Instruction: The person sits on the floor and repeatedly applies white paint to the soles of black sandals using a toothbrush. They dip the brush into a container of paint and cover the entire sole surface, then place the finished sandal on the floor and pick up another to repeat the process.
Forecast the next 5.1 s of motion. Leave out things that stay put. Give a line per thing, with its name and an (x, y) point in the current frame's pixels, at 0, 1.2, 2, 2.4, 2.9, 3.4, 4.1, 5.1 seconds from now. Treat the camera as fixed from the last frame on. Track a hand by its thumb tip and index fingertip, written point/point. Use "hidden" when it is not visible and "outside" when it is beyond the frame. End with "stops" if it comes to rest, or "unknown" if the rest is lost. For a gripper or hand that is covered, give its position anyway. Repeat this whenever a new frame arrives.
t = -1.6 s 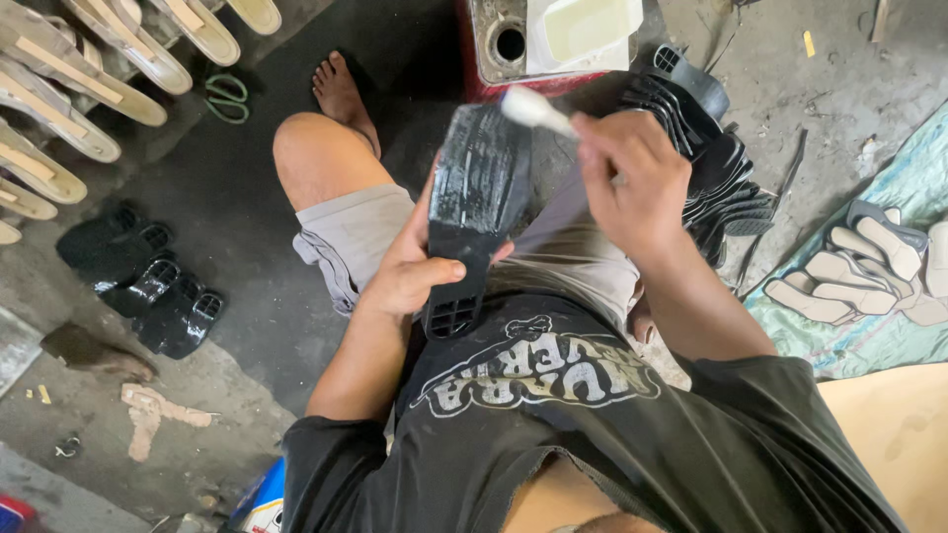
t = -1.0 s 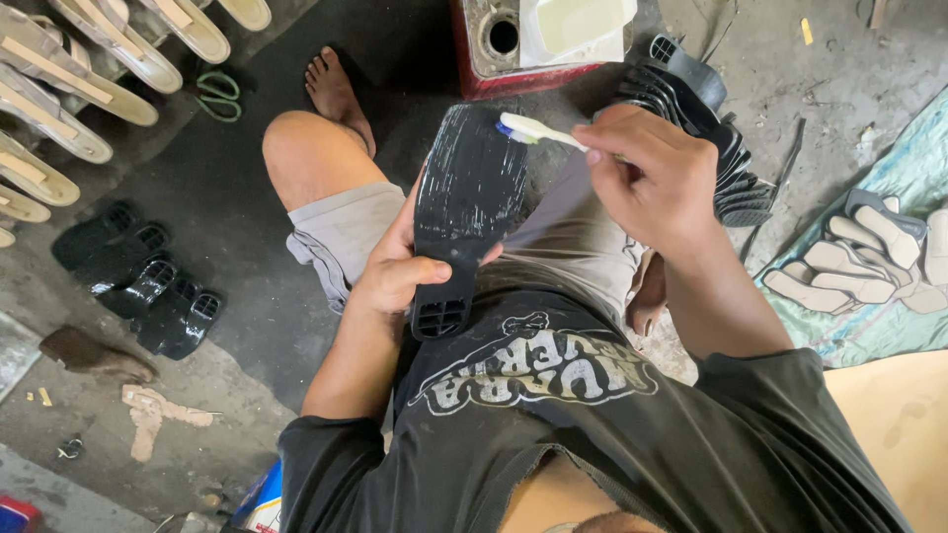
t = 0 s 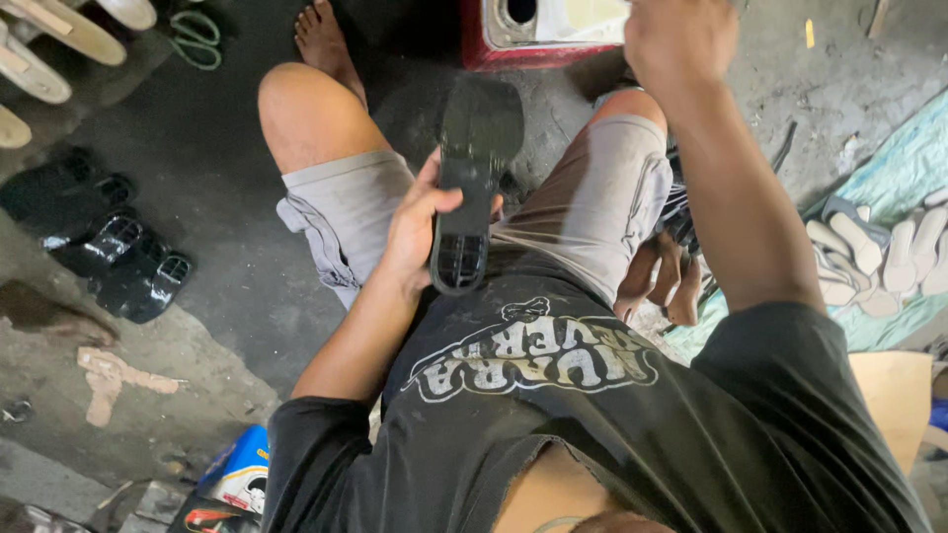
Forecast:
white and blue toothbrush: hidden (530, 179) (542, 226) (562, 224) (641, 171) (614, 155) (571, 129) (561, 200)
black sandal sole: (472, 185) (467, 177) (476, 163) (476, 154) (507, 121) (497, 146) (467, 126) (430, 265)
left hand: (455, 200)/(461, 144) (408, 202)/(482, 127) (327, 177)/(471, 119) (307, 173)/(462, 100) (492, 205)/(527, 147) (494, 197)/(504, 149) (473, 211)/(482, 143) (467, 186)/(459, 176)
right hand: (655, 19)/(647, 16) (563, 182)/(554, 176) (573, 212)/(566, 205) (598, 218)/(591, 208) (563, 206)/(572, 173) (657, 18)/(645, 8) (600, 153)/(599, 146) (583, 197)/(591, 194)

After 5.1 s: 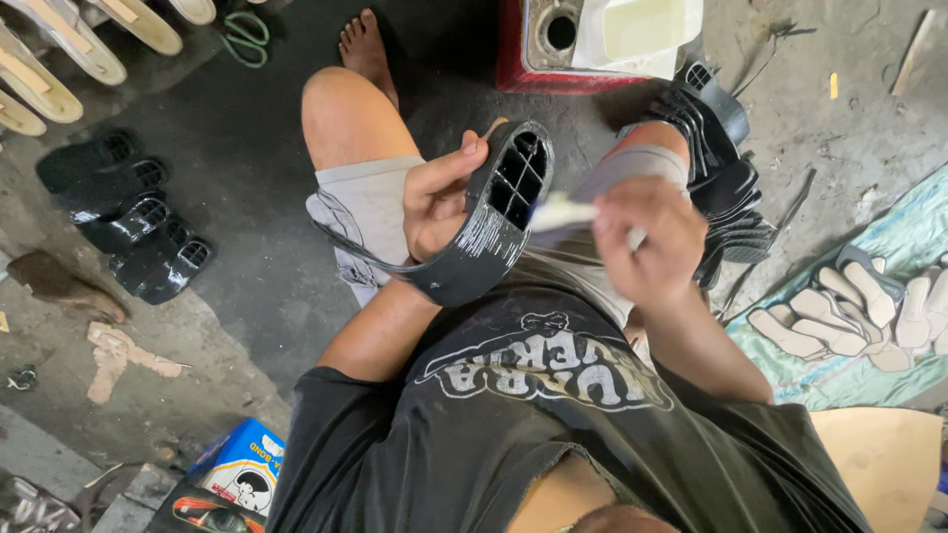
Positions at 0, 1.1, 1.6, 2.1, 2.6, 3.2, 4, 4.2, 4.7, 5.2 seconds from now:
white and blue toothbrush: (581, 215) (659, 101) (647, 81) (644, 92) outside outside outside outside (601, 73) (619, 23)
black sandal sole: (467, 255) (249, 185) (228, 200) (175, 154) (111, 97) stops
black sandal sole: hidden outside outside outside outside outside (506, 145) (487, 124) (546, 131) (544, 134)
left hand: (493, 193)/(489, 181) (174, 212)/(198, 183) (170, 223)/(185, 197) (250, 211)/(270, 215) (302, 132)/(292, 123) (458, 117)/(420, 63) (507, 180)/(516, 121) (484, 173)/(477, 89) (533, 199)/(535, 92) (524, 212)/(529, 100)
right hand: (601, 213)/(609, 211) (673, 128)/(675, 113) (669, 111)/(670, 96) (677, 118)/(678, 105) outside outside outside (705, 16)/(692, 4) (616, 97)/(616, 81) (647, 55)/(647, 34)

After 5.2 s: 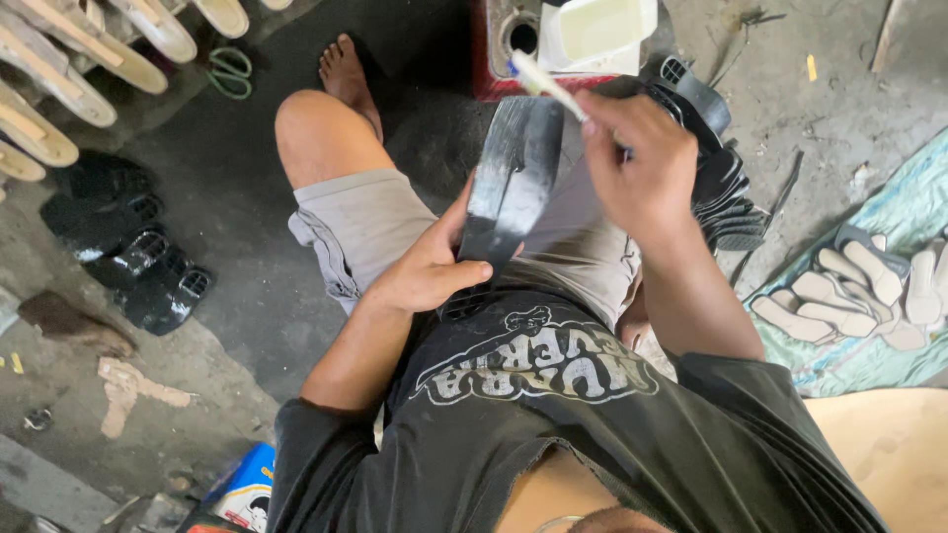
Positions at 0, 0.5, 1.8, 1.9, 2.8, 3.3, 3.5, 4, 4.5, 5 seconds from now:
white and blue toothbrush: (563, 98) (568, 95) hidden hidden (547, 197) (530, 209) (519, 243) (562, 244) (624, 179) (598, 190)
black sandal sole: (504, 200) (491, 203) (505, 220) (498, 207) (515, 180) (497, 177) (491, 179) (473, 165) (513, 166) (496, 174)
left hand: (490, 273)/(489, 166) (479, 271)/(483, 174) (490, 256)/(505, 200) (481, 249)/(491, 187) (489, 267)/(496, 166) (442, 229)/(494, 147) (420, 209)/(493, 150) (349, 193)/(456, 130) (503, 218)/(513, 158) (478, 213)/(492, 176)

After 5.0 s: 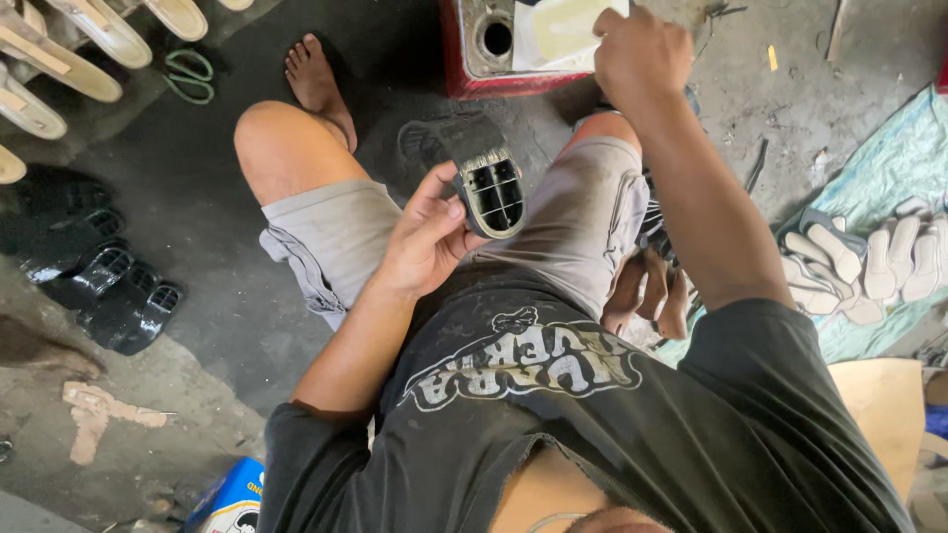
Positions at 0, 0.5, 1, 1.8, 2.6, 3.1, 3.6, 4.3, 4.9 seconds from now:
white and blue toothbrush: (580, 171) (555, 184) (538, 196) (504, 262) (604, 77) (575, 49) (577, 64) outside (459, 81)
black sandal sole: (474, 160) (434, 144) (404, 189) (414, 242) (291, 254) (260, 258) (120, 274) stops
left hand: (458, 203)/(470, 163) (436, 215)/(440, 164) (455, 234)/(419, 149) (451, 194)/(411, 194) unknown
right hand: (613, 45)/(603, 35) (574, 185)/(568, 169) (564, 186)/(569, 181) (525, 248)/(528, 241) (617, 108)/(620, 91) (592, 86)/(594, 66) (594, 97)/(594, 78) outside (492, 103)/(445, 38)

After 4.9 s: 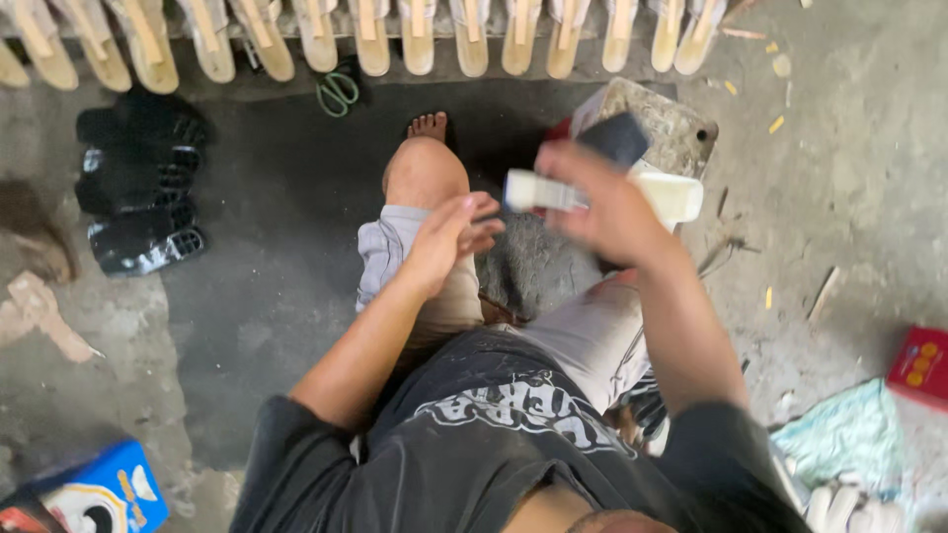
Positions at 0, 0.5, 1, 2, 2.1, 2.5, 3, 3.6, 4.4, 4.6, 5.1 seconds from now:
white and blue toothbrush: (545, 192) (631, 253) (584, 317) (661, 212) (668, 203) (618, 254) (572, 259) (616, 254) (636, 248) (592, 294) (690, 221)
black sandal sole: (600, 151) (557, 283) (595, 424) (506, 280) (506, 276) (534, 265) (547, 271) (539, 275) (536, 273) (544, 264) (537, 282)
left hand: (474, 206)/(488, 203) (561, 279)/(566, 252) (576, 462)/(570, 441) (489, 233)/(525, 251) (474, 224)/(518, 231) (485, 205)/(548, 206) (491, 211)/(560, 215) (481, 216)/(556, 232) (476, 205)/(563, 231) (482, 200)/(567, 224) (492, 224)/(553, 268)
right hand: (558, 219)/(553, 162) (604, 243)/(635, 254) (561, 350)/(564, 355) (673, 220)/(665, 206) (682, 230)/(674, 216) (636, 277)/(636, 262) (600, 276)/(594, 261) (623, 272)/(621, 256) (662, 273)/(659, 258) (624, 294)/(620, 283) (698, 245)/(694, 229)

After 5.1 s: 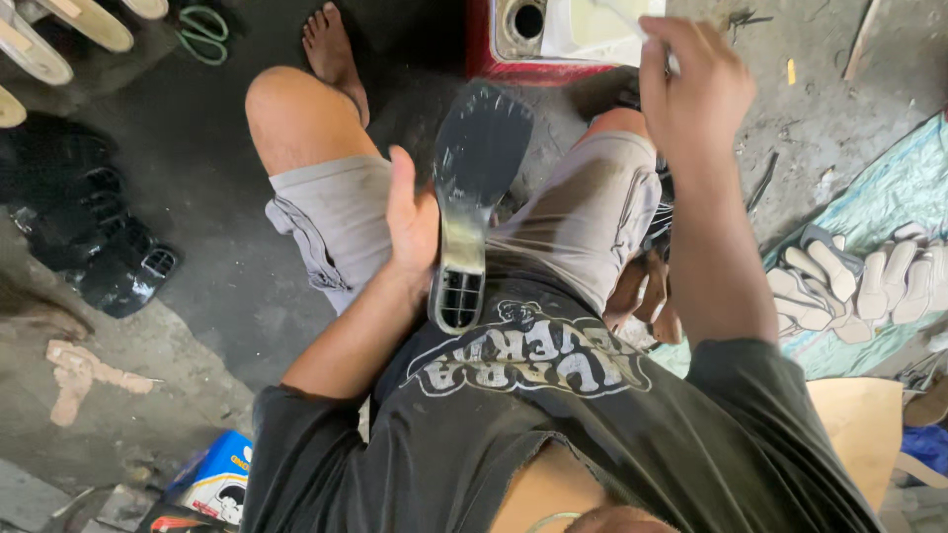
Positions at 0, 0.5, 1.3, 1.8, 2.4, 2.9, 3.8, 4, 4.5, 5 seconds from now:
white and blue toothbrush: (637, 30) (630, 55) (505, 161) (491, 189) (494, 225) (537, 152) (564, 187) (614, 87) (608, 203) hidden
black sandal sole: (472, 200) (450, 149) (480, 139) (456, 130) (448, 132) (455, 143) (492, 107) (505, 132) (485, 131) (438, 106)
left hand: (392, 157)/(486, 173) (350, 149)/(449, 118) (350, 167)/(453, 108) (326, 170)/(424, 91) (310, 167)/(423, 85) (306, 163)/(437, 89) (461, 258)/(487, 157) (433, 276)/(502, 200) (425, 248)/(473, 173) (431, 203)/(451, 165)
right hand: (657, 59)/(645, 40) (663, 58)/(653, 48) (539, 168)/(526, 159) (519, 189)/(512, 184) (517, 208)/(513, 199) (571, 158)/(569, 148) (559, 222)/(574, 180) (661, 112)/(659, 108) (644, 197)/(643, 192) (640, 44)/(630, 37)

